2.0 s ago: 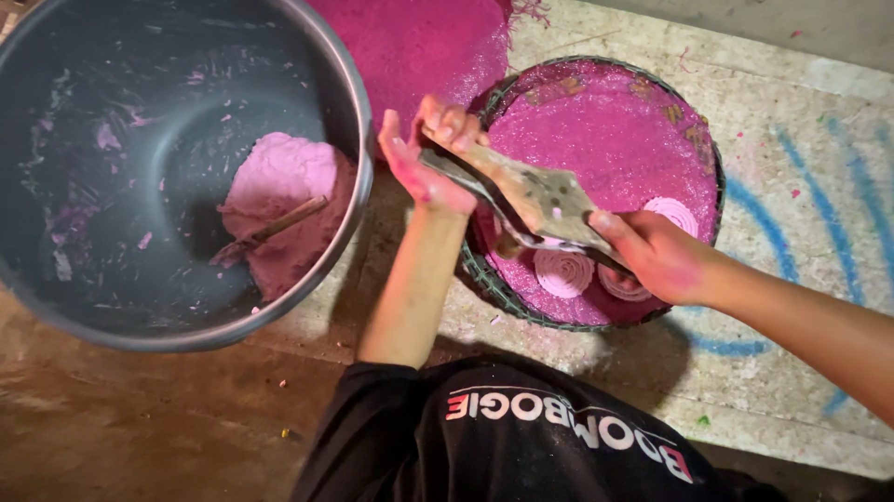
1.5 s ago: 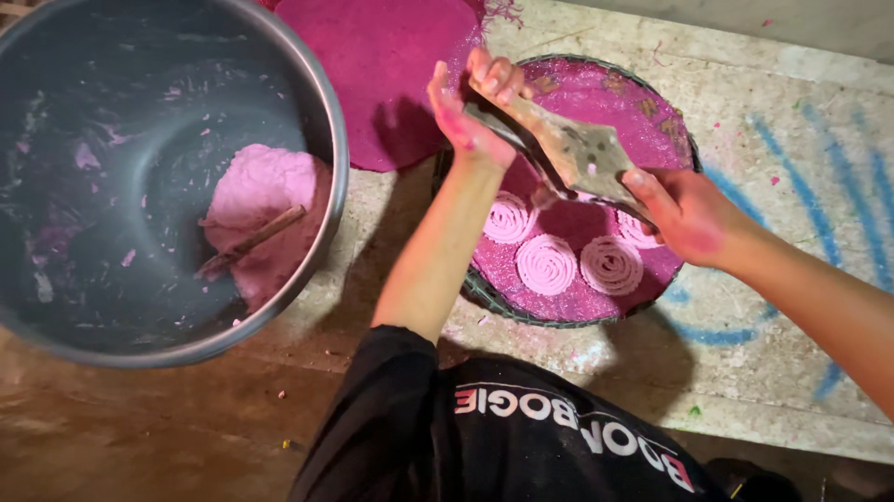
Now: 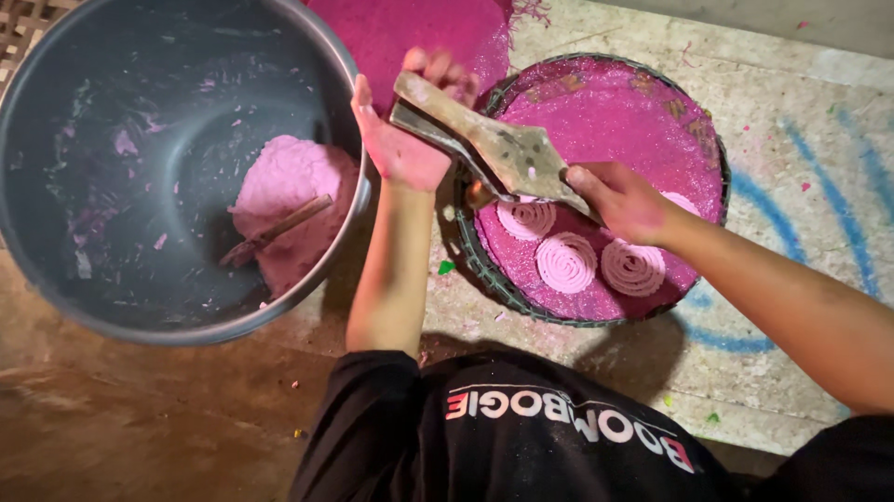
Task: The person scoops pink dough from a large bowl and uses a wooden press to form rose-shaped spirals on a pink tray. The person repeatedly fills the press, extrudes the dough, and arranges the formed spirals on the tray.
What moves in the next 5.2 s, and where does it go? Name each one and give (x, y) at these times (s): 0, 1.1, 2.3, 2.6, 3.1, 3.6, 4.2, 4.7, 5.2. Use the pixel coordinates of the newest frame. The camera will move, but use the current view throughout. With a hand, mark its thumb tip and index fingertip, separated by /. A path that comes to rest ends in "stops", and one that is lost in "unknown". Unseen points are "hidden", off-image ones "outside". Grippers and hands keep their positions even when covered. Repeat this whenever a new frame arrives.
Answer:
wooden dough press: (506, 156) (615, 176) (547, 266) (592, 491) (464, 401) (359, 276) (243, 297) (105, 266) (170, 248)
wooden spatula stick: (279, 229) (279, 229) (279, 229) (279, 229) (279, 229) (279, 229) (279, 229) (339, 248) (329, 251)
left hand: (358, 82)/(411, 77) (513, 245)/(509, 218) (598, 290)/(634, 231) outside/(617, 485) outside/(471, 451) (384, 343)/(387, 307) (298, 362)/(294, 342) (181, 295)/(164, 280) (213, 264)/(165, 226)
right hand: (569, 172)/(556, 180) (664, 228)/(610, 230) (655, 349)/(682, 240) outside/(664, 421) (701, 466)/(711, 413) (590, 241)/(570, 217) (577, 234)/(565, 205) (372, 244)/(350, 207) (341, 251)/(329, 233)

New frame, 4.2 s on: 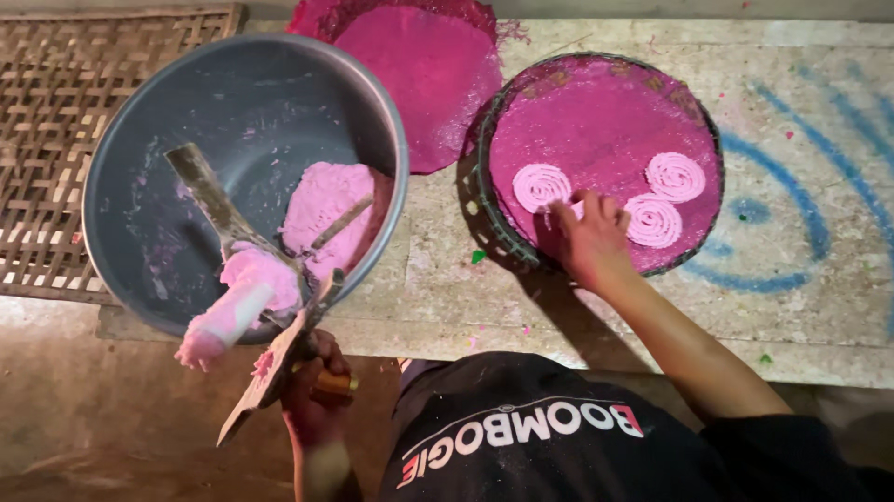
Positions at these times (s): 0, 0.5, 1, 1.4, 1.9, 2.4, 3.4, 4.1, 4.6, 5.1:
wooden dough press: (265, 307) (150, 288) (203, 270) (205, 262) (190, 275) (231, 280) (190, 260) (136, 218) (116, 192) (403, 288)
wooden spatula stick: (339, 224) (343, 266) (339, 263) (336, 260) (331, 255) (267, 288) (239, 277) (275, 216) (372, 248) (348, 215)
left hand: (316, 364)/(312, 347) (212, 311)/(197, 299) (239, 280)/(199, 252) (225, 279)/(206, 246) (234, 286)/(191, 247) (259, 312)/(248, 284) (210, 270)/(181, 232) (193, 243)/(155, 220) (172, 237)/(154, 211) (379, 338)/(383, 290)
right hand: (565, 231)/(551, 206) (378, 258)/(356, 227) (352, 267)/(340, 253) (400, 289)/(396, 283) (365, 245)/(359, 240) (304, 305)/(271, 287) (278, 297)/(237, 278) (280, 244)/(268, 215) (366, 268)/(355, 242) (446, 295)/(422, 194)

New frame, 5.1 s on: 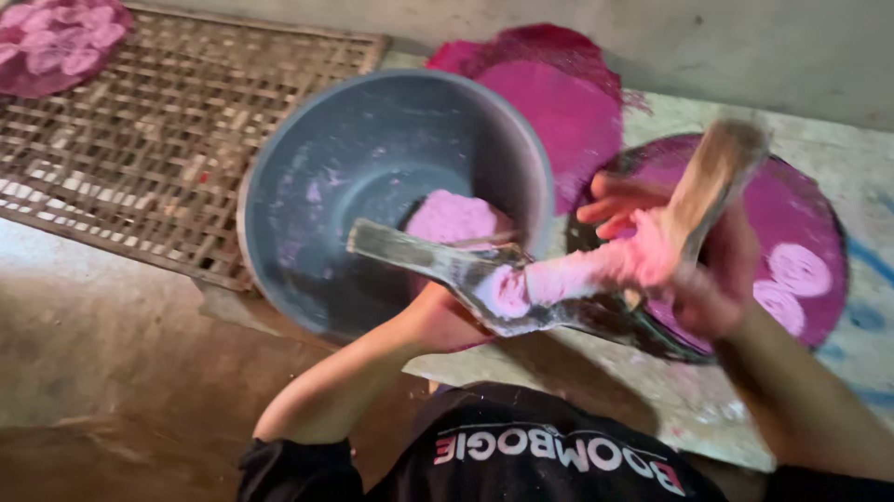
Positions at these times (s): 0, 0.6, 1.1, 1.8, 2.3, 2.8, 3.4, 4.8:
wooden dough press: (580, 272) (744, 284) (868, 212) (721, 215) (720, 186) (694, 175) (691, 164) (715, 179)
round tray with pink liner: (747, 244) (747, 244) (678, 224) (708, 198) stops
left hand: (521, 324)/(529, 279) (708, 329)/(748, 288) (604, 183)/(582, 165) (601, 131)/(657, 111) (616, 125)/(632, 106) (590, 112)/(608, 109) (586, 93)/(610, 94) (601, 105)/(631, 106)
right hand: (670, 271)/(650, 177) (824, 354)/(755, 269) outside/(800, 264) (807, 246)/(738, 296) (789, 203)/(756, 254) (752, 204)/(750, 252) (758, 194)/(736, 229) (788, 207)/(776, 262)

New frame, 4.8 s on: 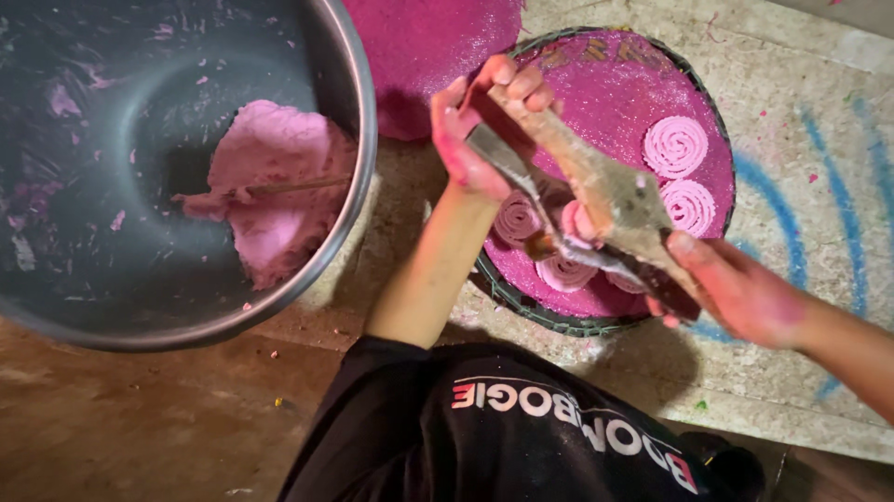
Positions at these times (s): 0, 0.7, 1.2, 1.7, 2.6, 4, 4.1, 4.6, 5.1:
wooden dough press: (598, 202) (551, 163) (553, 204) (607, 180) (617, 207) (712, 273) (708, 273) (740, 289) (746, 286)
round tray with pink liner: (601, 179) (601, 179) (601, 179) (601, 179) (601, 179) (601, 179) (601, 179) (589, 208) (576, 200)
left hand: (454, 79)/(497, 85) (391, 37)/(439, 44) (401, 136)/(435, 122) (479, 241)/(481, 203) (496, 265)/(507, 236) (502, 269)/(498, 235) (504, 270)/(500, 235) (440, 294)/(449, 270) (416, 227)/(415, 207)
right hand: (676, 239)/(652, 291) (622, 203)/(596, 240) (626, 234)/(599, 271) (668, 239)/(602, 252) (664, 289)/(607, 272) (740, 357)/(656, 294) (738, 362)/(654, 298) (764, 373)/(685, 318) (767, 371)/(683, 320)

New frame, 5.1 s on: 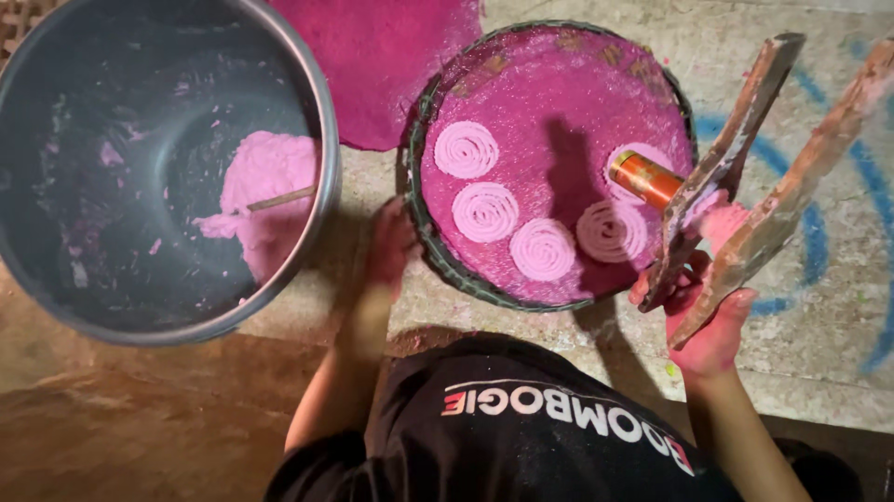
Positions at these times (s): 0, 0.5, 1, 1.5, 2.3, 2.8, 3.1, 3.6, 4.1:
wooden dough press: (729, 216) (615, 171) (571, 148) (550, 138) (546, 151) (567, 98) (522, 124) (612, 121) (553, 97)
left hand: (407, 220)/(407, 202) (459, 136)/(456, 92) (451, 60)/(481, 72) (427, 50)/(462, 66) (403, 51)/(446, 68) outside/(479, 13) (380, 29)/(425, 40) (485, 21)/(525, 39) outside/(463, 15)
right hand: (761, 299)/(675, 265) (675, 217)/(627, 258) (635, 174)/(629, 222) (608, 167)/(595, 197) (612, 174)/(606, 225) (627, 127)/(631, 159) (587, 148)/(593, 199) (680, 149)/(678, 207) (609, 119)/(609, 157)

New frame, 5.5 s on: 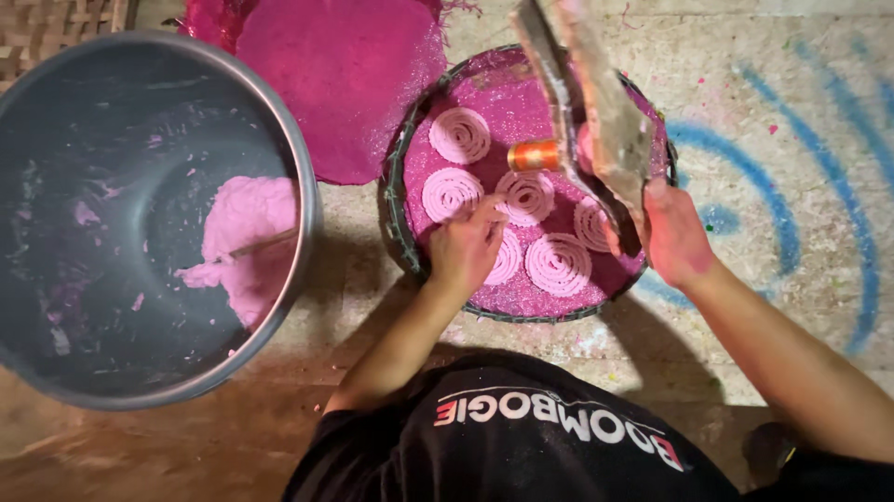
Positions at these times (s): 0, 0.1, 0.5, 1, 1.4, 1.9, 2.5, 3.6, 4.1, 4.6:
wooden dough press: (598, 139) (619, 152) (681, 189) (727, 201) (769, 175) (766, 155) (754, 159) outside outside outside
round tray with pink liner: (528, 181) (528, 181) (528, 181) (528, 181) (529, 181) (529, 149) (530, 168) (538, 137) stops
wooden spatula stick: (254, 248) (254, 248) (254, 248) (254, 248) (254, 248) (254, 248) (254, 248) (254, 248) (229, 240) hidden
left hand: (501, 224)/(501, 200) (508, 224)/(506, 202) (511, 226)/(514, 203) (503, 247)/(525, 221) (448, 285)/(410, 259) (405, 175)/(394, 148) (407, 145)/(390, 123) outside outside outside
right hand: (659, 181)/(609, 217) (675, 204)/(615, 227) (726, 265)/(653, 252) (774, 272)/(683, 245) (794, 253)/(699, 235) (794, 229)/(703, 216) (756, 244)/(693, 232) (217, 477)/(185, 429) (234, 230)/(235, 218) (219, 271)/(226, 257)

